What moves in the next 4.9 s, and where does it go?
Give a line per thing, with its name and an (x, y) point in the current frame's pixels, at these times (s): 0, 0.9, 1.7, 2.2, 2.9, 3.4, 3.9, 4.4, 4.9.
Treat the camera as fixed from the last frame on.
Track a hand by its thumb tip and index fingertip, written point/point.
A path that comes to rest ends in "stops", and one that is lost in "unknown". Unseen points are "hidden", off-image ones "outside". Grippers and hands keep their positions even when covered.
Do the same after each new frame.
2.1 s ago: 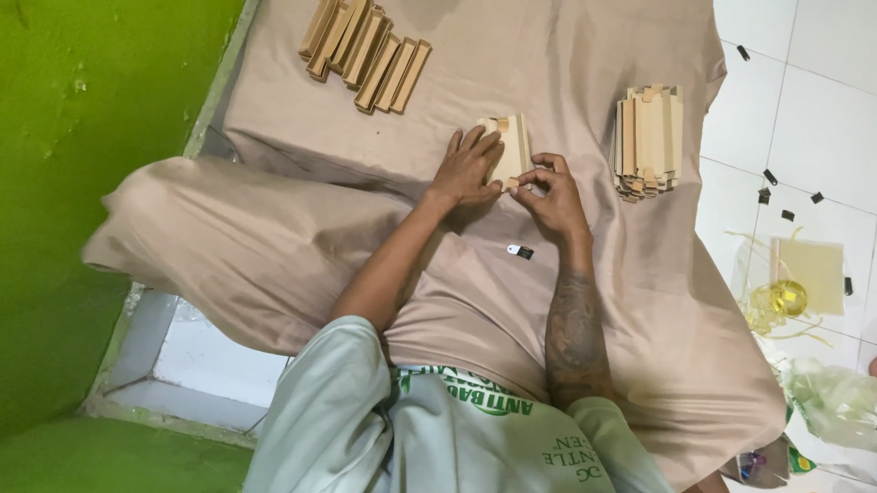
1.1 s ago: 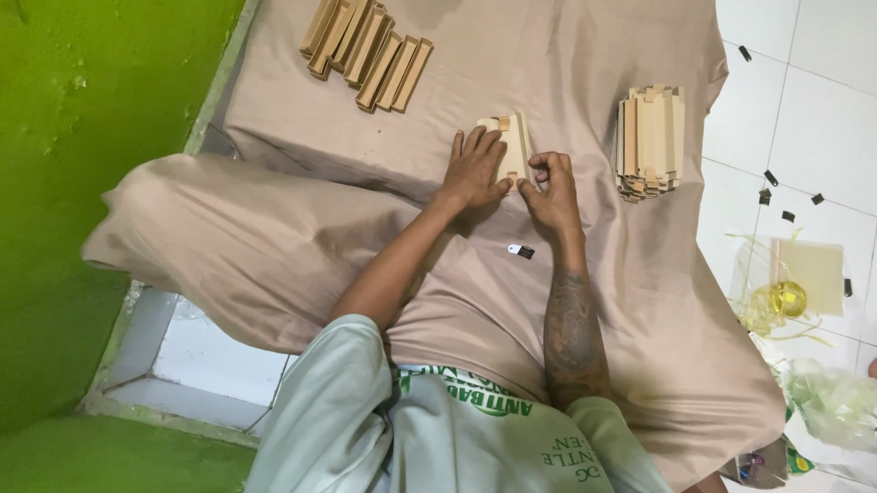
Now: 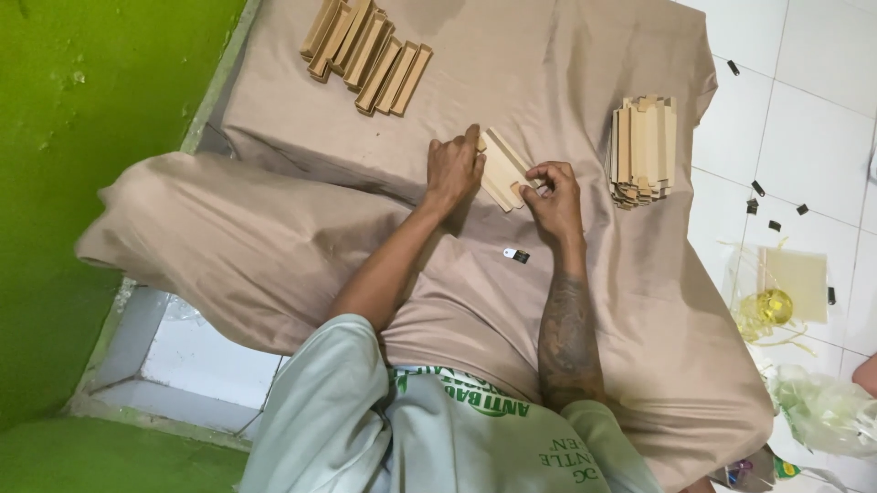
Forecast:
left hand: (481, 157)/(476, 132) (486, 164)/(471, 152) (471, 159)/(471, 151) (481, 170)/(474, 152) (484, 169)/(470, 155) (463, 163)/(465, 159) (471, 161)/(476, 161) (465, 175)/(477, 163) (473, 174)/(476, 162)
right hand: (521, 192)/(528, 178) (549, 180)/(551, 170) (537, 177)/(554, 176) (540, 180)/(544, 177) (545, 182)/(540, 172) (547, 184)/(547, 178) (548, 184)/(543, 176) (550, 201)/(540, 179) (551, 206)/(538, 180)

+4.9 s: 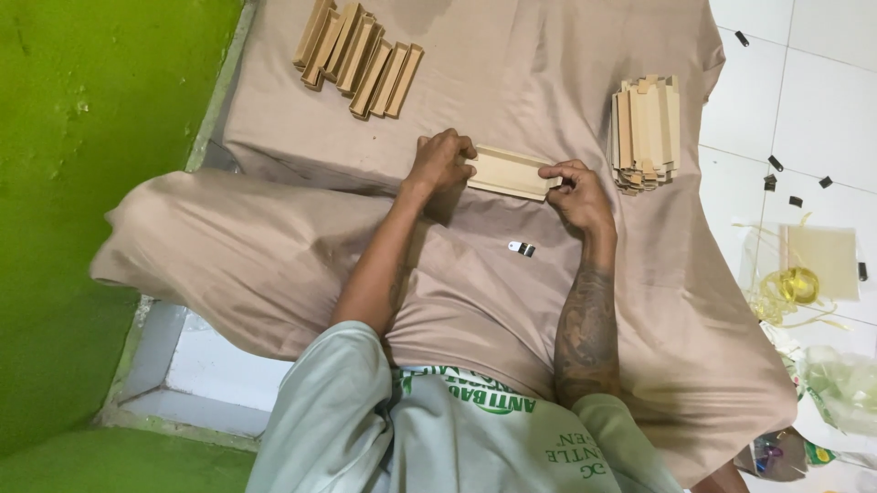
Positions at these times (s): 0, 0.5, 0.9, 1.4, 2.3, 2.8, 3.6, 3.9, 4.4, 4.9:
left hand: (471, 171)/(473, 158) (471, 171)/(471, 155) (471, 172)/(475, 153) (471, 172)/(471, 161) (462, 183)/(471, 166) (462, 188)/(469, 179) (473, 173)/(472, 163) (468, 165)/(471, 161) (470, 176)/(464, 173) (472, 161)/(472, 161)
right hand: (550, 199)/(536, 173) (552, 196)/(538, 179) (550, 197)/(541, 182) (555, 193)/(545, 178) (547, 194)/(538, 180) (547, 190)/(545, 178) (527, 186)/(529, 176) (534, 192)/(534, 177) (526, 192)/(536, 189) (536, 181)/(527, 178)

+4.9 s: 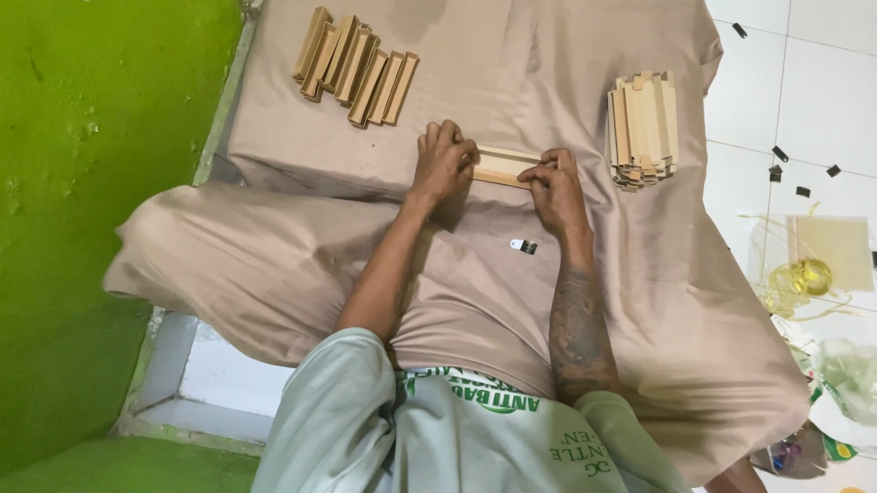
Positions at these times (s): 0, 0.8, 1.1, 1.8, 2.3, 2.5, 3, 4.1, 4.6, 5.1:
left hand: (470, 165)/(470, 164) (469, 166)/(452, 154) (474, 178)/(474, 165) (477, 169)/(479, 165) (472, 172)/(471, 166) (466, 174)/(467, 171) (474, 172)/(470, 165) (518, 174)/(513, 170) (514, 177)/(507, 175) (516, 178)/(516, 174)
right hand: (533, 182)/(524, 179) (516, 176)/(537, 147) (513, 176)/(517, 167) (528, 175)/(522, 167) (537, 179)/(529, 172) (541, 184)/(528, 181) (525, 185)/(525, 174) (533, 177)/(539, 174) stops

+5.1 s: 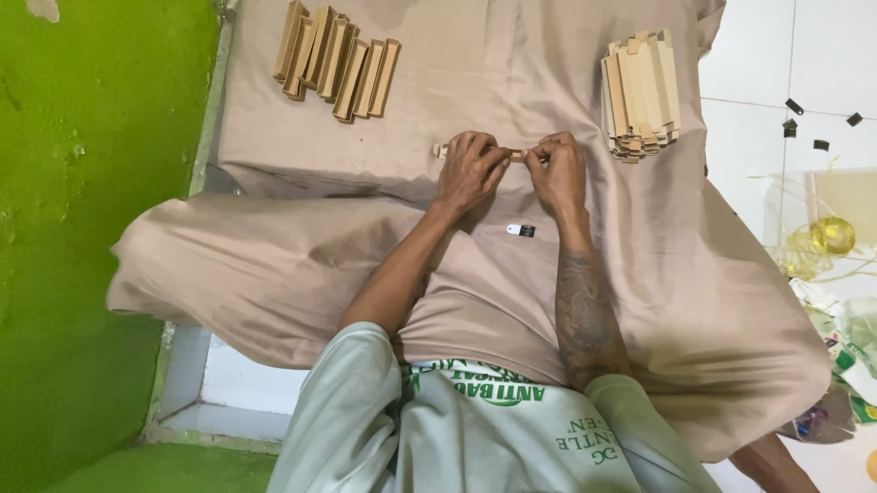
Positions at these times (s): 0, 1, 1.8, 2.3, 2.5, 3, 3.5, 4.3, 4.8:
tan cardboard box blank: (491, 153) (490, 155) (492, 155) (492, 154) (493, 155) (491, 156) (489, 160) (487, 151) (324, 67)
left hand: (508, 160)/(508, 156) (509, 167)/(508, 150) (491, 164)/(506, 129) (487, 168)/(483, 150) (490, 166)/(484, 151) (491, 165)/(484, 153) (494, 170)/(485, 156) (463, 155)/(461, 141) (365, 113)/(304, 85)
right hand: (524, 153)/(529, 157) (522, 159)/(525, 150) (513, 165)/(508, 158) (530, 158)/(526, 149) (527, 160)/(528, 147) (533, 146)/(533, 149) (517, 161)/(519, 148) (519, 166)/(516, 150) (559, 159)/(569, 135)

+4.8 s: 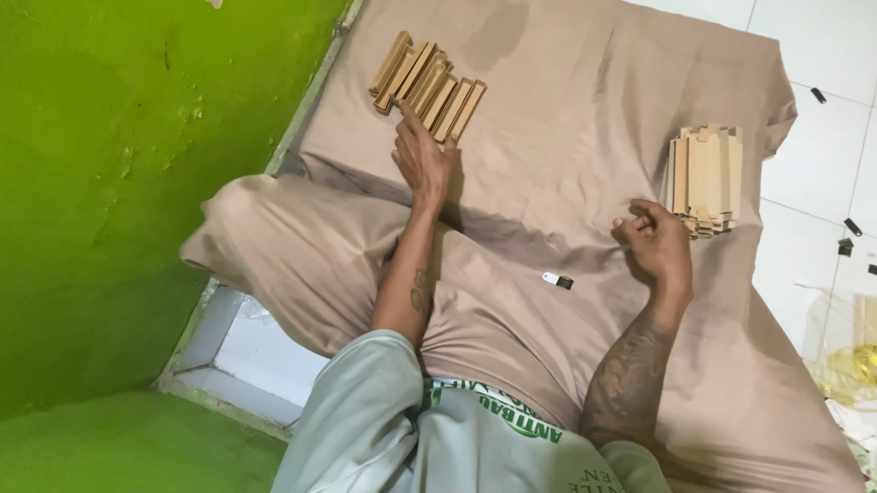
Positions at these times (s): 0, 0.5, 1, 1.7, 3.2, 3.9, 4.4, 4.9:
tan cardboard box blank: (708, 175) (706, 170) (702, 172) (710, 174) (547, 190) stops
left hand: (447, 140)/(403, 105) (519, 183)/(510, 160) (519, 179)/(509, 158) (519, 180)/(508, 159) (509, 184)/(509, 179) (503, 186)/(510, 182) (505, 183)/(513, 172) (514, 189)/(509, 169)
right hand: (618, 223)/(632, 203) (671, 212)/(699, 201) (676, 202)/(680, 205) (699, 214)/(705, 208) (578, 211)/(600, 196) (574, 203)/(596, 197) (585, 204)/(594, 195) (589, 204)/(598, 199)

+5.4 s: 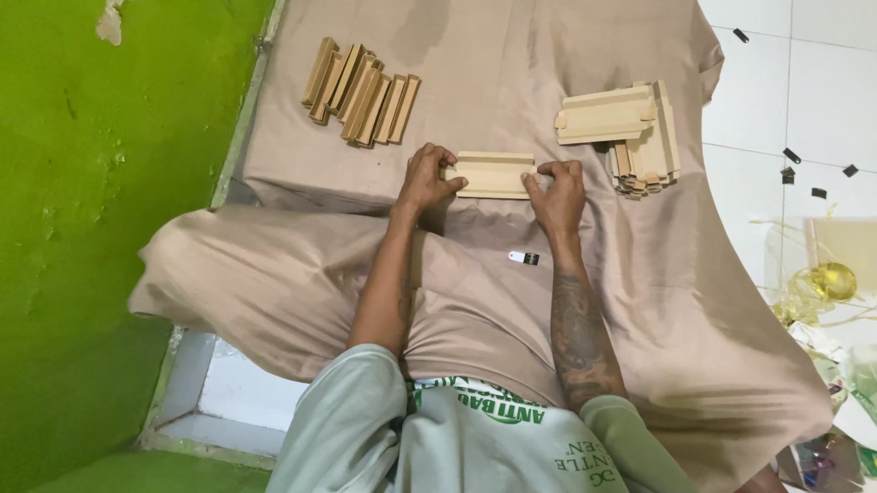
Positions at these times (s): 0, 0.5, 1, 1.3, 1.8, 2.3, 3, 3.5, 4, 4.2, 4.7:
left hand: (461, 184)/(453, 163) (461, 184)/(453, 167) (465, 182)/(457, 162) (462, 181)/(461, 165) (450, 183)/(463, 171) (452, 180)/(460, 169) (459, 185)/(461, 170) (457, 184)/(462, 165) (458, 199)/(459, 184) (461, 198)/(461, 184) (466, 188)/(454, 169)
right hand: (525, 179)/(539, 171) (547, 178)/(542, 172) (544, 180)/(533, 173) (543, 183)/(528, 173) (542, 187)/(528, 170) (533, 184)/(529, 167) (529, 186)/(528, 170) (533, 195)/(528, 169) (544, 204)/(534, 196) (534, 210)/(537, 195) (525, 193)/(543, 181)

